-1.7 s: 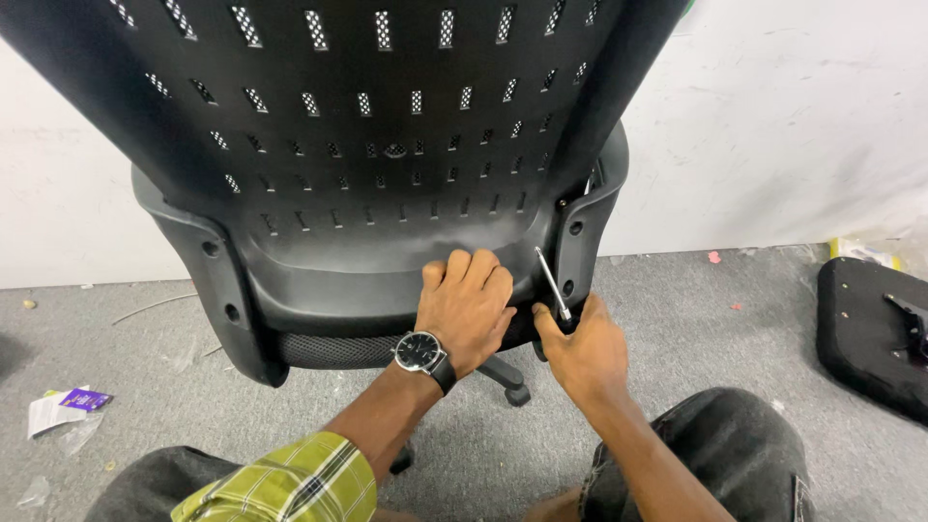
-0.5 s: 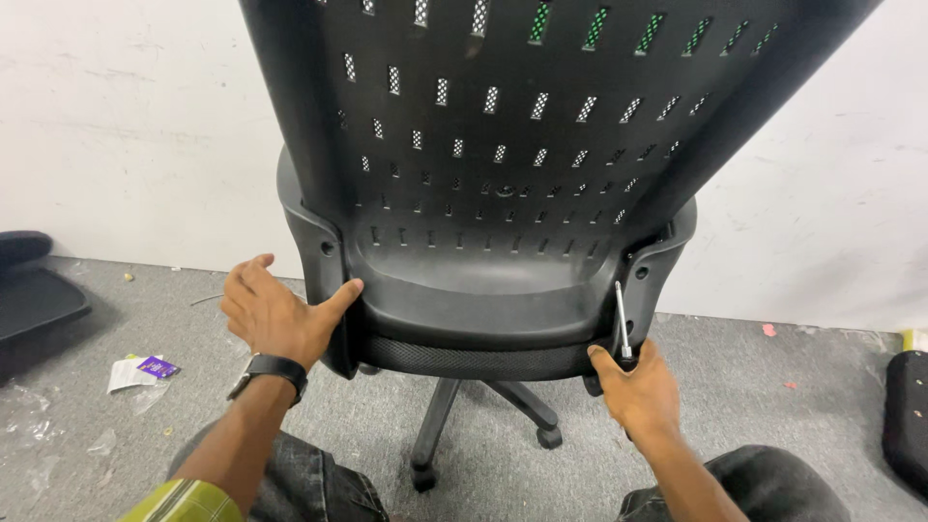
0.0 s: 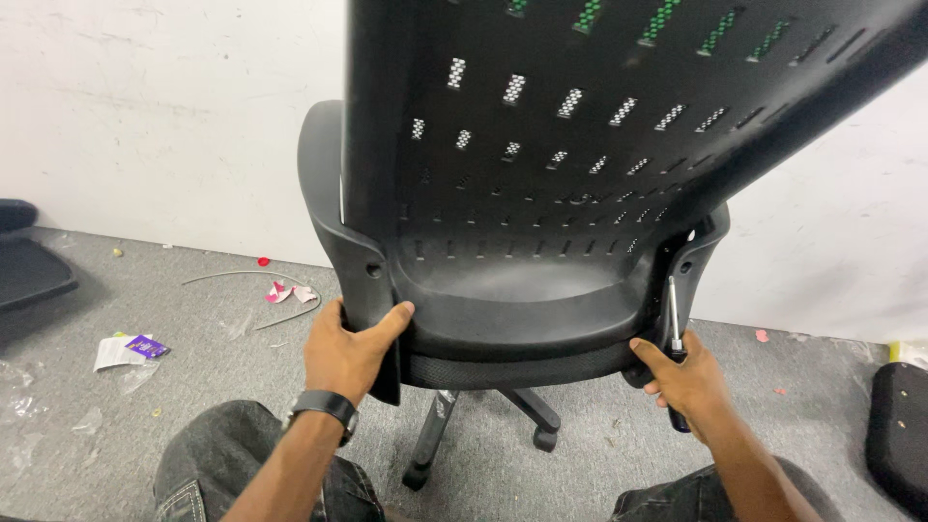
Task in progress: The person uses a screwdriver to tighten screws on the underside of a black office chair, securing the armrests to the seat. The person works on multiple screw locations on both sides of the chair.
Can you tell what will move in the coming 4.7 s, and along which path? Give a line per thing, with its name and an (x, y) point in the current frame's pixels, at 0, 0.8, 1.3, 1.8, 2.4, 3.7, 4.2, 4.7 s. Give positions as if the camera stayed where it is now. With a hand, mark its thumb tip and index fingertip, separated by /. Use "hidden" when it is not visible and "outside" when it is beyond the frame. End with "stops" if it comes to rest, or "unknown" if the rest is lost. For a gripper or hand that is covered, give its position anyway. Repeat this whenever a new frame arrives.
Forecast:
black office chair: (522, 239) (537, 257) (546, 252) (551, 265) (551, 274) (555, 264) (559, 260) (562, 260)
black-handled screwdriver: (677, 352) (619, 397) (554, 409) (521, 426) (515, 455) (504, 414) (503, 410) (507, 406)
left hand: (406, 309)/(372, 310) (433, 367)/(420, 352) (449, 364)/(417, 356) (462, 375)/(430, 369) (434, 333)/(407, 318) (426, 303)/(405, 303) (427, 305)/(406, 304) (430, 312)/(411, 303)
right hand: (634, 345)/(656, 348) (590, 394)/(606, 392) (549, 438)/(545, 420) (515, 457)/(513, 434) (508, 490)/(505, 448) (500, 432)/(497, 418) (501, 436)/(498, 410) (504, 419)/(486, 422)

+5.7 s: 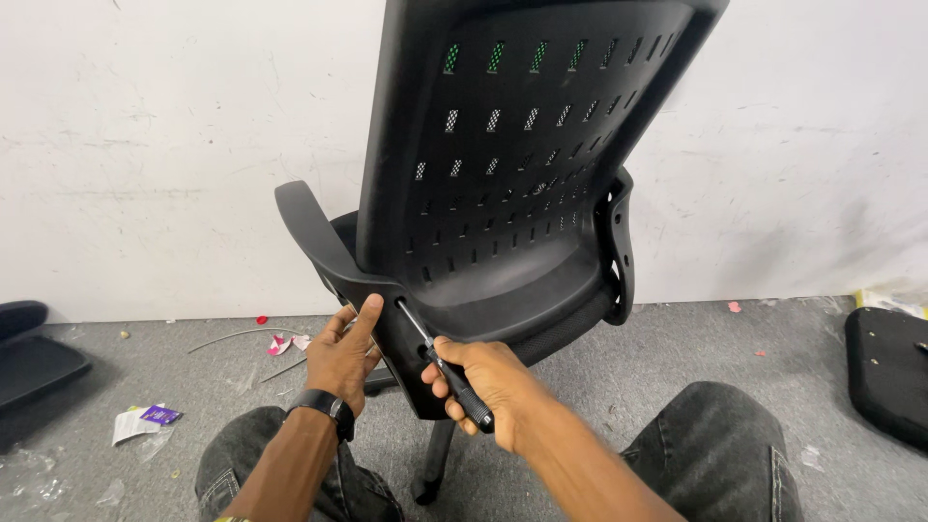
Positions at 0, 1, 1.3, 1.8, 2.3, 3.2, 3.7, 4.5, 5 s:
black-handled screwdriver: (439, 360) (434, 343) (428, 352) (431, 343) (431, 343) (438, 349) (442, 359) (426, 372) (446, 366)
left hand: (373, 300)/(368, 304) (427, 316)/(420, 355) (418, 319)/(421, 340) (324, 246)/(319, 295) (328, 242)/(373, 256) (337, 246)/(381, 253) (345, 250)/(386, 261) (336, 265)/(391, 266) (339, 267)/(386, 262)
right hand: (441, 339)/(432, 378) (425, 353)/(453, 382) (468, 345)/(426, 392) (457, 347)/(441, 372) (453, 345)/(441, 384) (453, 338)/(434, 355) (428, 365)/(440, 399) (412, 369)/(395, 384) (451, 360)/(434, 391)

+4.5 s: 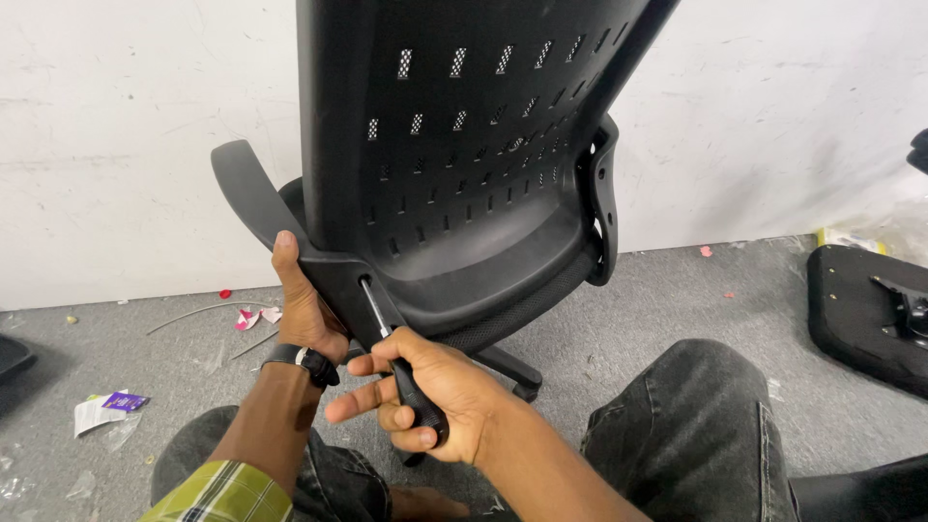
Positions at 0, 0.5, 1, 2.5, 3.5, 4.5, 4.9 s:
black-handled screwdriver: (393, 351) (415, 343) (418, 339) (402, 354) stops
left hand: (279, 237)/(349, 233) (282, 239)/(343, 229) (293, 239)/(335, 236) stops
right hand: (377, 349)/(359, 368) (420, 337)/(404, 371) (444, 337)/(419, 387) (422, 390)/(409, 407) (401, 415)/(401, 417) (398, 375)/(396, 412) (392, 373)/(401, 419)

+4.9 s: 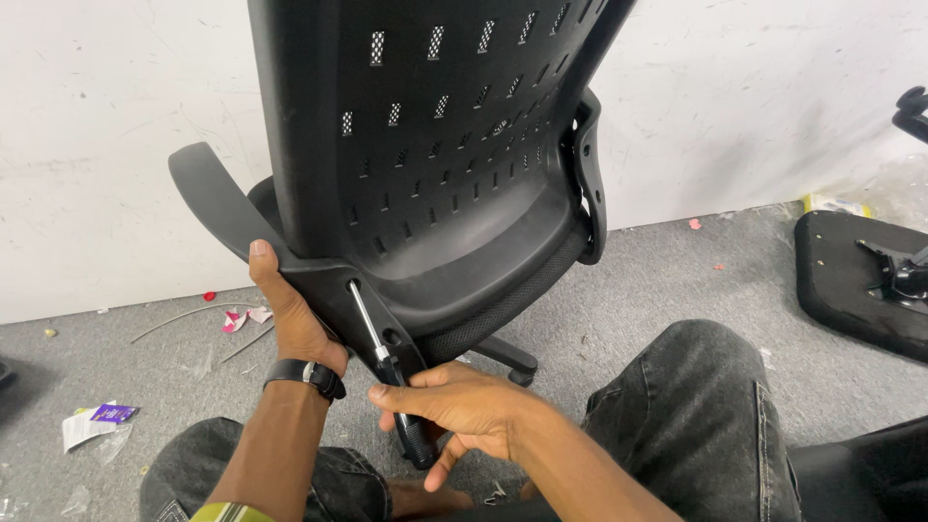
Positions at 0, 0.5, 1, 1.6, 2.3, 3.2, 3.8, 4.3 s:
black-handled screwdriver: (387, 365) (384, 366) (390, 356) (390, 346) (392, 349) stops
right hand: (374, 383)/(387, 428) (400, 392)/(389, 420) (392, 368)/(395, 404) (402, 328)/(389, 371) (385, 357)/(394, 395) (409, 339)/(389, 385) (396, 355)/(391, 389) (401, 351)/(397, 391)

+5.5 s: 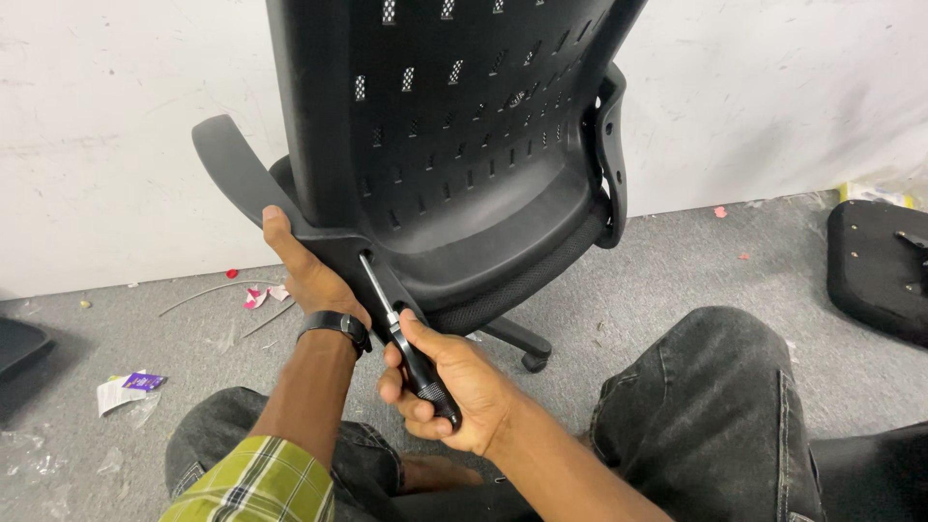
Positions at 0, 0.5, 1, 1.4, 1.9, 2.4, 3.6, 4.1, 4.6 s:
black-handled screwdriver: (399, 329) (414, 319) (416, 315) (413, 312) (402, 329) (375, 314) (375, 312) (375, 314) (367, 302)
left hand: (270, 214)/(321, 219) (271, 213)/(327, 216) (272, 215)/(326, 217) (267, 212)/(321, 215) (267, 203)/(310, 221) (245, 194)/(297, 210) (252, 199)/(297, 213) (245, 201)/(303, 210) (363, 269)/(376, 300)
right hand: (412, 308)/(393, 357) (398, 328)/(430, 359) (433, 289)/(417, 329) (396, 320)/(432, 360) (399, 322)/(397, 353) (366, 326)/(386, 344) (362, 321)/(379, 345) (364, 320)/(387, 350) (382, 305)/(380, 351)

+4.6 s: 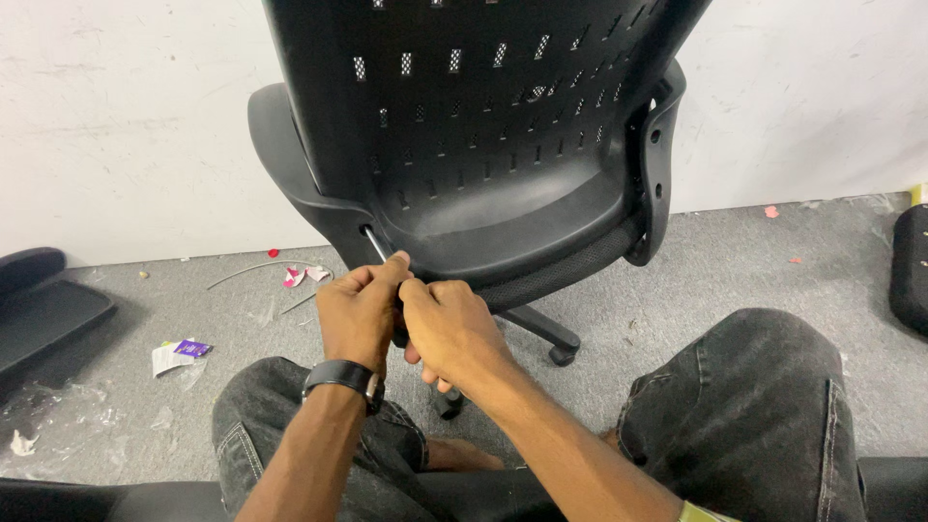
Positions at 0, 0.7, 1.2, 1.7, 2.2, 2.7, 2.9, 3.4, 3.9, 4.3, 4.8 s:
black-handled screwdriver: (400, 283) (398, 283) (405, 287) (418, 282) (423, 293) (427, 300) (427, 295) (434, 290) stops
left hand: (398, 251)/(409, 282) (245, 160)/(325, 197) (286, 157)/(343, 164) (291, 164)/(352, 164) (296, 165)/(348, 169) (299, 167)/(354, 169) (298, 170)/(345, 160) (289, 177)/(336, 186) (290, 183)/(340, 187) stops
right hand: (415, 287)/(410, 332) (414, 275)/(403, 305) (414, 269)/(405, 311) (410, 289)/(442, 330) (438, 283)/(423, 313) (439, 288)/(417, 340) (432, 295)/(425, 336) (423, 305)/(457, 322) (427, 307)/(469, 326) (426, 301)/(462, 336) (443, 297)/(453, 331)

